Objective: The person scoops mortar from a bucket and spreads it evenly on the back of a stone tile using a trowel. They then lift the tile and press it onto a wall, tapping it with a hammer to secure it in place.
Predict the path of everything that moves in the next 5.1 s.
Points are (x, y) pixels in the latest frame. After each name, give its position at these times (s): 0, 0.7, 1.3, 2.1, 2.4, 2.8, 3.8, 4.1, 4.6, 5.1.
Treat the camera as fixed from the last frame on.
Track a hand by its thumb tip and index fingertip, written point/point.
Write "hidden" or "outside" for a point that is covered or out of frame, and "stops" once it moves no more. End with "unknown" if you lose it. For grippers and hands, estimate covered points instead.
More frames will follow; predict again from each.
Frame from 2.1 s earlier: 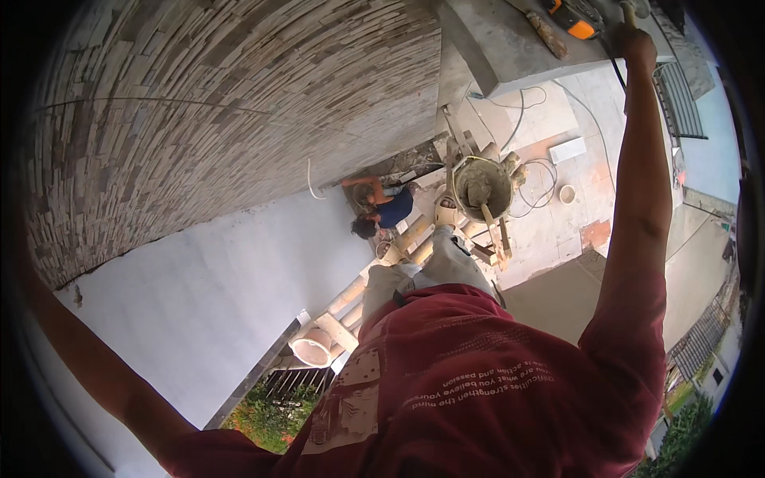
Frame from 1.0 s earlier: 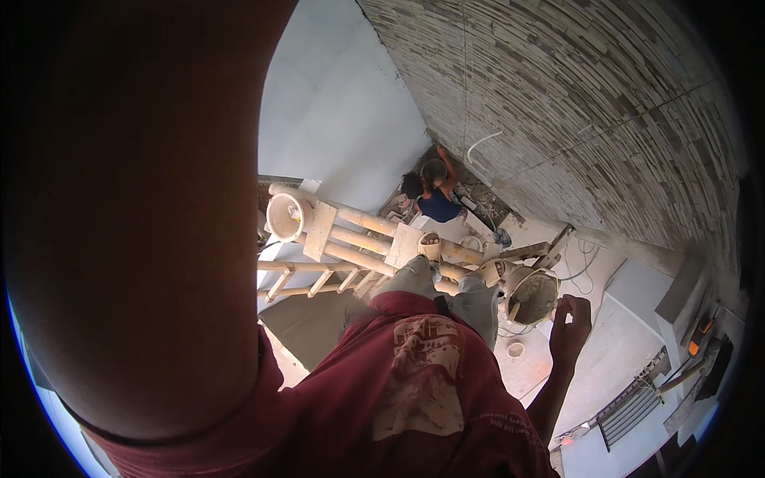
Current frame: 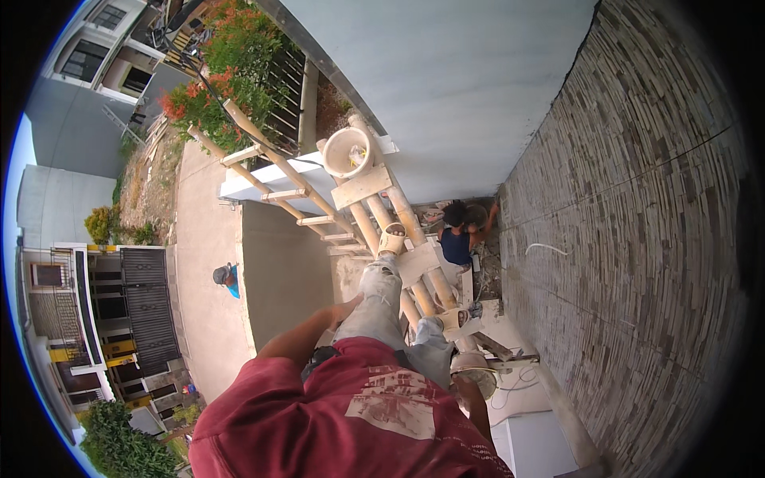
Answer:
small yellow tile spacer wedge: hidden hidden hidden hidden (446, 231) (470, 224) (487, 266) (474, 257) (524, 271) (716, 306)
left hand: (359, 297)/(366, 318) (359, 172)/(354, 170) (342, 159)/(339, 155) (397, 206)/(399, 204) (440, 225)/(448, 224) (472, 228)/(472, 226) (485, 268)/(485, 267) (468, 259)/(469, 259) (521, 271)/(520, 269) (705, 295)/(705, 291)
right hand: (453, 376)/(450, 380) (405, 373)/(427, 380) (389, 366)/(409, 374) (415, 340)/(420, 341) (493, 399)/(495, 399) outside unknown

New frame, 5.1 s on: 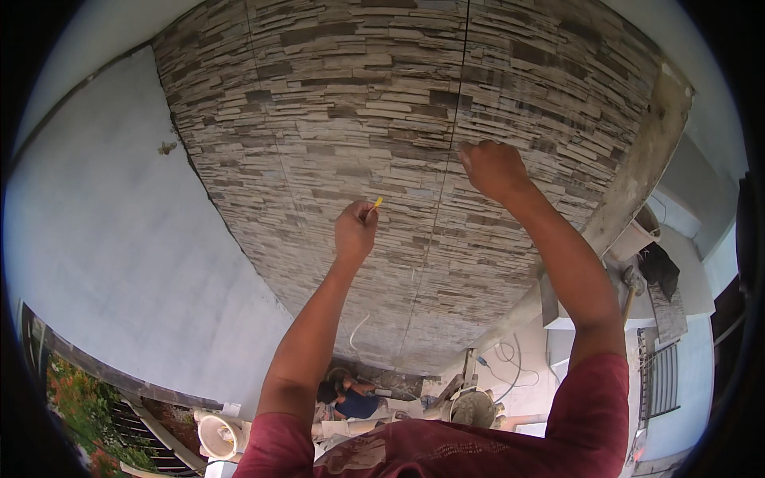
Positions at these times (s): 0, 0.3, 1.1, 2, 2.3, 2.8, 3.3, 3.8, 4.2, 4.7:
rubber mallet with wooden handle: (630, 294) (630, 294) (630, 294) (630, 294) (630, 294) (630, 294) (636, 162) (303, 83) (294, 94) (293, 77)
metal scraper with wooden handle: (458, 149) (452, 157) (454, 166) (585, 310) (579, 284) (579, 298) stops
small yellow tile spacer wedge: (377, 203) (410, 157) hidden (411, 153) stops
left hand: (375, 212)/(374, 211) (406, 166)/(405, 164) (407, 157)/(410, 153) (391, 75)/(349, 27) (389, 75)/(342, 27) (425, 91)/(375, 30) (425, 97)/(361, 43) (428, 95)/(369, 68) (430, 86)/(370, 68) (422, 89)/(368, 61)
right hand: (466, 160)/(468, 154) (469, 163)/(474, 164) (466, 182)/(468, 169) (567, 325)/(573, 324) (574, 295)/(582, 293) (628, 317)/(627, 326) (632, 196)/(645, 175) (364, 75)/(351, 47) (341, 81)/(332, 59) (344, 77)/(336, 51)

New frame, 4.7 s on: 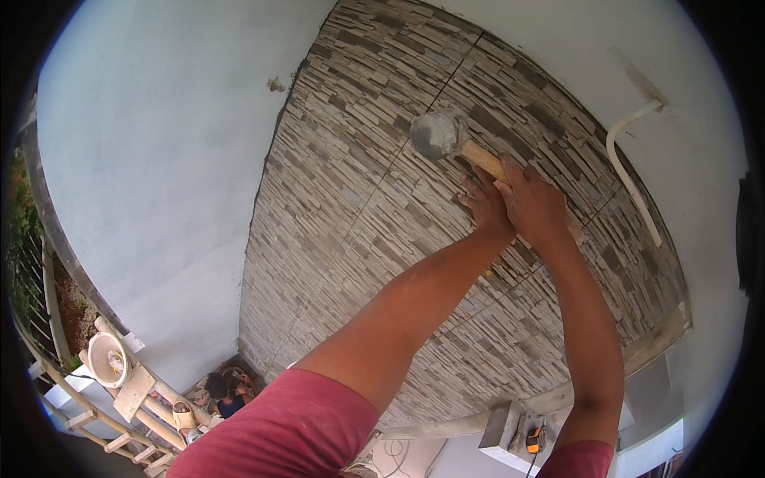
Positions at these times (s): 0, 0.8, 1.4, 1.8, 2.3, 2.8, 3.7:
rubber mallet with wooden handle: (469, 149) (567, 177) (590, 202) (589, 188) (525, 426) (552, 454) hidden
left hand: (523, 226)/(502, 172) (512, 225)/(509, 151) (512, 223)/(507, 144) (506, 216)/(502, 139) (491, 185)/(488, 117) (486, 185)/(485, 119) (222, 472)/(208, 473)
right hand: (502, 185)/(509, 159) (546, 213)/(570, 195) (559, 222)/(582, 211) (555, 221)/(571, 217) (509, 438)/(504, 446) (537, 462)/(541, 466) outside

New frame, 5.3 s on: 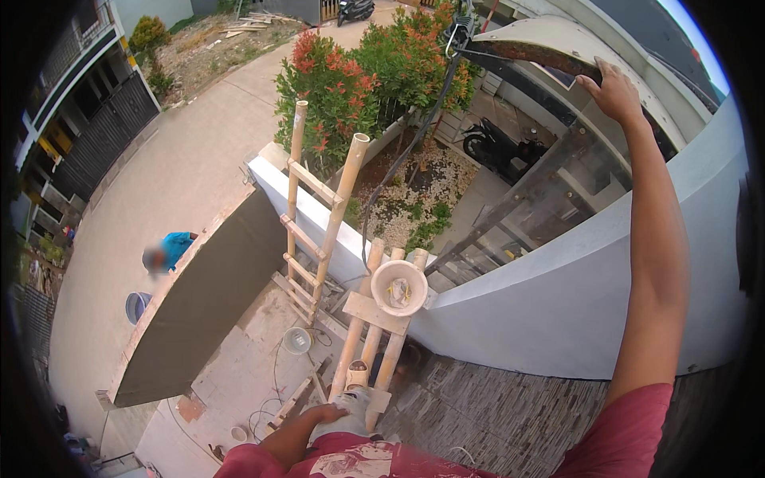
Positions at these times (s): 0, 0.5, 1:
left hand: (351, 411)/(334, 405) (363, 423)/(336, 420) (357, 420)/(354, 428)

